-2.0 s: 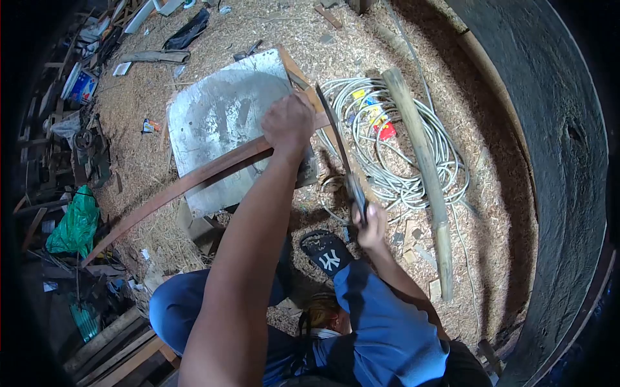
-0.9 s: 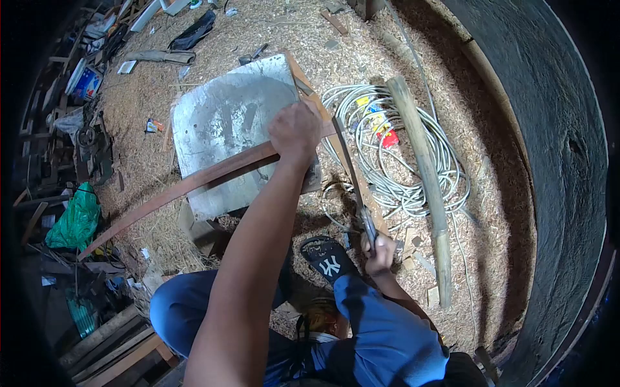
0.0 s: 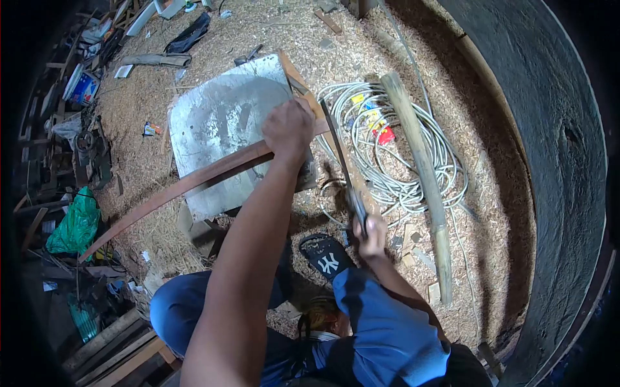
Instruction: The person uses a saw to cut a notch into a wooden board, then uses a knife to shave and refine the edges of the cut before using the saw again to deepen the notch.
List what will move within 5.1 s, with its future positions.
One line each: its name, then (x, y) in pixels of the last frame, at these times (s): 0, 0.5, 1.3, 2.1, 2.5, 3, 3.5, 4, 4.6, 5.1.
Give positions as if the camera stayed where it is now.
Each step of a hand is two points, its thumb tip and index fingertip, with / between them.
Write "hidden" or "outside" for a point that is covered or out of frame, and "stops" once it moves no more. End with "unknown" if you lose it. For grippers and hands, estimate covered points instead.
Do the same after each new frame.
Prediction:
long reddish wooden board: (199, 177) (198, 178) (199, 176) (199, 175) (206, 190) (204, 179) (199, 174) stops
hand saw with narrow dark blade: (346, 173) (345, 171) (337, 142) (349, 189) (356, 178) (348, 174) (351, 188) (353, 189) (350, 182) (349, 175)
right hand: (370, 218)/(359, 231) (372, 216)/(360, 230) (366, 186)/(353, 205) (370, 229)/(360, 241) (387, 220)/(374, 234) (371, 214)/(363, 229) (370, 226)/(358, 237) (373, 228)/(358, 239) (375, 227)/(363, 238) (375, 219)/(363, 232)

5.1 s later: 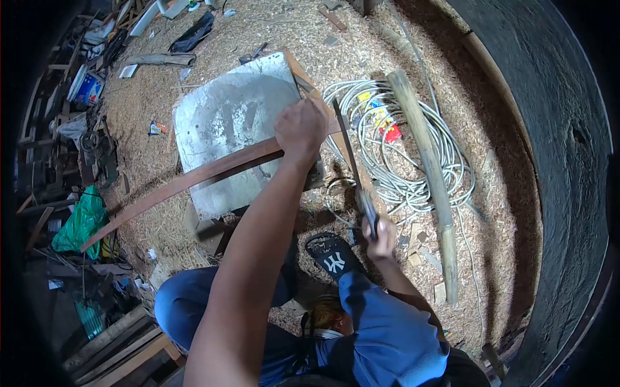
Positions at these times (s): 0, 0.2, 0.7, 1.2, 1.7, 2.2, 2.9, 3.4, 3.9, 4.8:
long reddish wooden board: (203, 172) (205, 172) (206, 171) (206, 172) (206, 172) (205, 171) (204, 166) (206, 163) (208, 164) (218, 183)
hand saw with narrow dark blade: (356, 174) (346, 144) (348, 145) (349, 149) (352, 154) (349, 143) (350, 142) (351, 140) (361, 177) (368, 156)
left hand: (312, 101)/(307, 113) (312, 96)/(306, 111) (311, 98)/(308, 112) (309, 97)/(305, 113) (308, 97)/(304, 109) (310, 100)/(307, 113) (310, 92)/(308, 110) (319, 92)/(315, 107) (318, 90)/(310, 107) (315, 88)/(309, 99)
right hand: (382, 219)/(370, 232) (373, 184)/(359, 201) (376, 186)/(361, 204) (377, 189)/(365, 207) (375, 193)/(367, 214) (370, 182)/(366, 205) (363, 183)/(362, 204) (371, 182)/(364, 202) (379, 228)/(373, 243) (389, 200)/(383, 223)

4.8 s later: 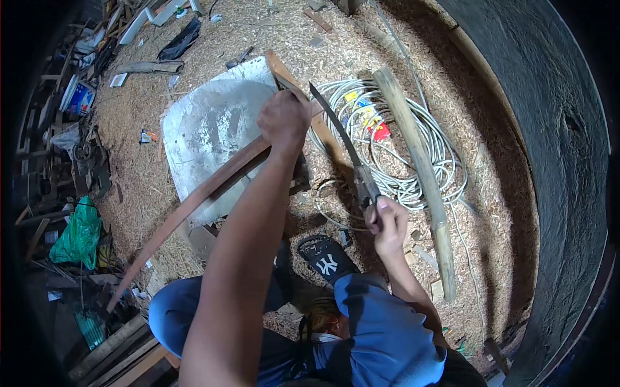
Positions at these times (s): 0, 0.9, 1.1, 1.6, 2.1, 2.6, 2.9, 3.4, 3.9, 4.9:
long reddish wooden board: (205, 190) (198, 174) (196, 171) (193, 164) (194, 164) (195, 163) (195, 162) (195, 162) (195, 162) (199, 170)
hand saw with narrow dark blade: (354, 156) (341, 143) (345, 157) (340, 138) (341, 149) (337, 136) (346, 171) (347, 166) (345, 162) (342, 176)
right hand: (377, 200)/(373, 224) (364, 180)/(358, 203) (371, 201)/(364, 227) (360, 177)/(354, 199) (357, 191)/(352, 210) (359, 179)/(352, 200) (372, 218)/(363, 234) (386, 217)/(362, 226) (383, 214)/(359, 220) (370, 224)/(354, 231)

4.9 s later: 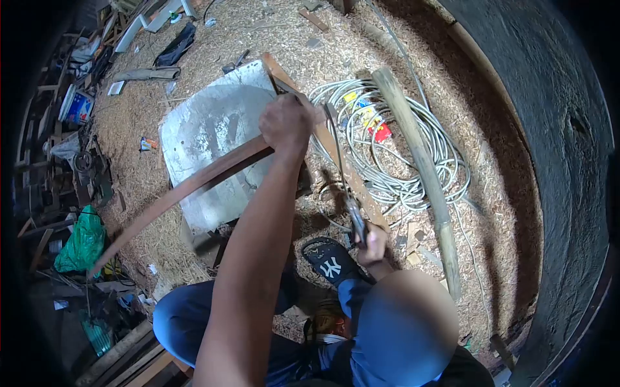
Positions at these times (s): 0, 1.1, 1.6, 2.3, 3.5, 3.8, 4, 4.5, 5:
long reddish wooden board: (199, 179) (195, 180) (185, 183) (194, 180) (204, 174) (201, 176) (200, 175) (200, 175) (194, 182)
hand saw with narrow dark blade: (344, 180) (357, 181) (351, 187) (377, 182) (358, 163) (352, 161) (352, 162) (347, 164) (336, 174)
left hand: (300, 96)/(294, 105) (311, 125)/(306, 106) (316, 132)/(313, 122) (315, 123)/(308, 111) (314, 125)/(305, 111) (314, 126)/(307, 112) (312, 124)/(308, 112) (314, 125)/(310, 113) (297, 138)/(293, 126)
right hand: (373, 229)/(357, 234) (388, 226)/(375, 245) (377, 236)/(370, 253) (416, 239)/(402, 250) (387, 218)/(379, 234) (378, 212)/(373, 229) (376, 213)/(372, 227) (371, 216)/(367, 228) (365, 230)/(361, 240)

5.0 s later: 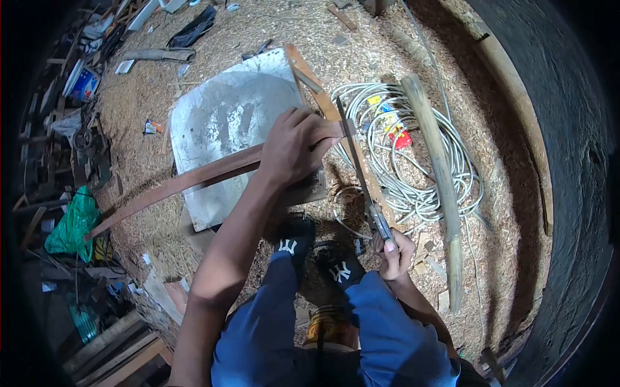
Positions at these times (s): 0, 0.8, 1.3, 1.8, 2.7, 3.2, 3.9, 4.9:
hand saw with narrow dark blade: (361, 178) (361, 158) (363, 162) (363, 161) (362, 149) (364, 149) (364, 147) (367, 161)
left hand: (328, 136)/(325, 123) (340, 139)/(338, 128) (339, 136)/(336, 127) (341, 138)/(335, 127) (342, 139)/(334, 126) (344, 138)/(337, 125) (340, 130)/(337, 120) (342, 133)/(339, 122)
right hand: (388, 239)/(381, 248) (383, 212)/(372, 226) (387, 217)/(375, 231) (387, 215)/(376, 229) (397, 205)/(376, 215) (395, 199)/(377, 213) (377, 201)/(372, 209) (384, 209)/(385, 182)

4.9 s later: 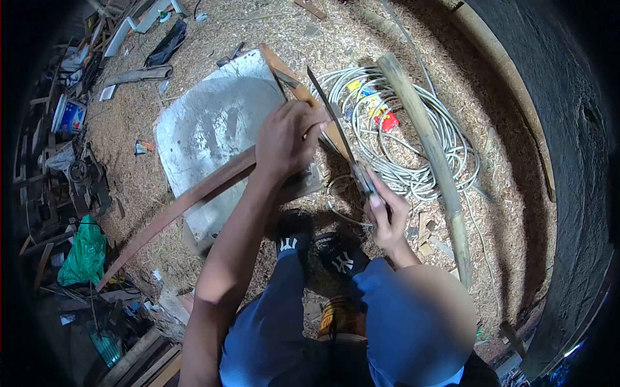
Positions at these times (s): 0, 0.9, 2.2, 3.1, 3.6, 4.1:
hand saw with narrow dark blade: (349, 149) (352, 153) (362, 179) (353, 156) stops
right hand: (373, 195)/(371, 167) (394, 195)/(374, 169) (392, 220)/(382, 195) (381, 193)/(371, 171) stops

